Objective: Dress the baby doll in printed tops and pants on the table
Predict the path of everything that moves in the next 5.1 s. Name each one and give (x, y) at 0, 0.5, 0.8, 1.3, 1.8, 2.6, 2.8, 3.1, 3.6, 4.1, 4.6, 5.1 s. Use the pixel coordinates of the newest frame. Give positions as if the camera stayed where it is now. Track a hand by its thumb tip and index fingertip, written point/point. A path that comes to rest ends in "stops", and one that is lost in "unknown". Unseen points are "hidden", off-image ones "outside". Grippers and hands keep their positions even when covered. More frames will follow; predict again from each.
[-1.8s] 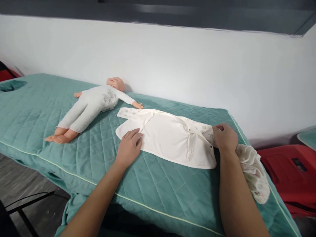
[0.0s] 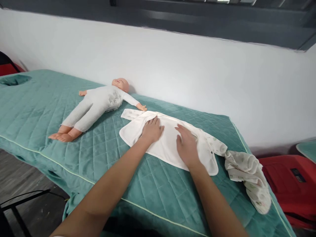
baby doll: (101, 99) (101, 99) (101, 99) (101, 99) (101, 99) (101, 96) (106, 96) (152, 113) (174, 128) (173, 131) (173, 134) (173, 134)
printed baby top: (168, 140) (168, 138) (168, 137) (169, 136) (169, 140) (169, 140) (169, 140) (169, 140) (169, 140) (152, 141) (155, 138) (154, 137)
left hand: (163, 126)/(159, 118) (157, 121)/(158, 115) (161, 121)/(159, 113) (163, 135)/(161, 126) (124, 165)/(130, 149) (84, 93)/(96, 99) (87, 93)/(100, 98) (137, 109)/(145, 112) (158, 123)/(163, 126) (150, 119)/(151, 120) (148, 117)/(148, 117) (141, 111)/(140, 112)
right hand: (179, 135)/(173, 126) (175, 127)/(183, 121) (176, 127)/(185, 122) (168, 138)/(176, 130) (157, 175)/(164, 157) unknown

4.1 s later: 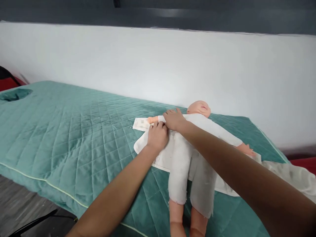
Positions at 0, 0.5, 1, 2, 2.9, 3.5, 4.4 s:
baby doll: (194, 142) (197, 147) (199, 147) (200, 142) (203, 140) (198, 145) (200, 146)
printed baby top: (164, 151) (168, 148) (168, 147) (169, 143) (171, 137) (172, 125) (177, 135)
left hand: (166, 129)/(166, 129) (162, 127)/(162, 127) (155, 121)/(154, 122) (159, 127)/(152, 125) (185, 116)/(181, 122) (199, 133)/(200, 131) (179, 147)/(176, 154)
right hand: (165, 121)/(164, 117) (166, 121)/(170, 118) (166, 123)/(174, 125) (210, 119)/(209, 115) (218, 128)/(216, 126) (206, 132)/(205, 124) (204, 131)/(203, 123)

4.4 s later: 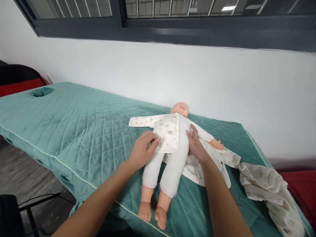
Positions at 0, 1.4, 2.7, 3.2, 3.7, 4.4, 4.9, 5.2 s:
baby doll: (177, 140) (169, 142) (167, 144) (166, 143) (170, 141) stops
printed baby top: (168, 133) (191, 154) (198, 150) (179, 137) (171, 135) (167, 134) (170, 134) (172, 135)
left hand: (158, 139)/(157, 145) (203, 131)/(207, 130) (202, 139)/(201, 139) (187, 124)/(184, 123) (183, 119)/(189, 116) (148, 141)/(151, 138) (149, 153)/(152, 150) (149, 154)/(152, 151)
right hand: (186, 130)/(191, 124) (206, 142)/(207, 145) (223, 126)/(211, 129) (188, 140)/(185, 124) (180, 147)/(174, 134) (176, 143)/(177, 128) (188, 161)/(187, 154) (195, 166)/(194, 163)

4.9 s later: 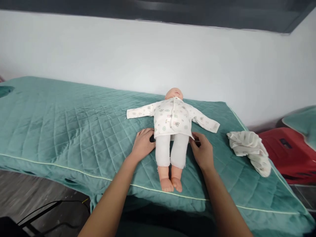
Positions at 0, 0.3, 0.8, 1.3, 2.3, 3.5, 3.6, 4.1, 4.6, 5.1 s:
printed baby top: (172, 118) (180, 121) (183, 124) (183, 124) (178, 119) (172, 106) (171, 107) (170, 108) (172, 110) (186, 108)
left hand: (155, 140)/(157, 136) (155, 141)/(158, 137) (155, 138)/(158, 138) (152, 142)/(152, 146) (151, 129)/(151, 127) (140, 102)/(143, 100) (135, 103)/(137, 101) (131, 103)/(133, 101) (131, 102)/(130, 101) (169, 129)/(171, 120)
right hand: (192, 139)/(190, 133) (198, 142)/(196, 140) (192, 143)/(192, 137) (202, 144)/(203, 139) (215, 119)/(213, 118) (192, 106)/(193, 108) (183, 102)/(185, 103) (178, 98)/(179, 99) (173, 112)/(177, 100) (186, 133)/(183, 126)

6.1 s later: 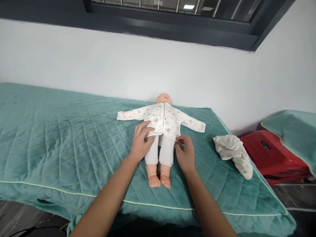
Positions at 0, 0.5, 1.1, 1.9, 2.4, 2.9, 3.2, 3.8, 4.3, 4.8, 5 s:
printed baby top: (163, 120) (178, 124) (178, 122) stops
printed baby pants: (234, 152) (234, 152) (227, 148) (204, 120) (201, 201) hidden hidden hidden (151, 173) (160, 167) (157, 163)
left hand: (153, 135)/(155, 130) (131, 123)/(130, 134) (134, 138)/(128, 151) (172, 141)/(181, 132) (211, 148)/(196, 138) unknown
right hand: (178, 143)/(176, 139) (187, 134)/(185, 138) (231, 152)/(232, 145) unknown

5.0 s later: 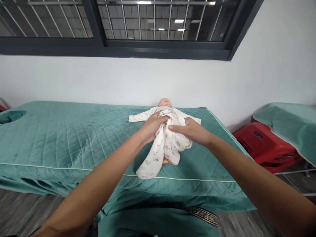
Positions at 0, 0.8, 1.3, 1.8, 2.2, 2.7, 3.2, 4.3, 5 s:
printed baby pants: (165, 140) (172, 137) (165, 162) (164, 167) (166, 160) (164, 141) (157, 140) stops
left hand: (174, 116)/(174, 114) (177, 128)/(180, 124) (174, 150)/(174, 149) (176, 155)/(176, 154) (174, 149)/(177, 143) (170, 127)/(169, 125) (160, 128)/(159, 127) (155, 122)/(154, 126) (156, 125)/(157, 129)
right hand: (168, 127)/(168, 128) (181, 110)/(173, 109) (173, 151)/(170, 150) (175, 156)/(174, 149) (178, 146)/(178, 142) (176, 130)/(176, 128) (160, 131)/(162, 129) (157, 136)/(154, 133) (158, 132)/(156, 130)

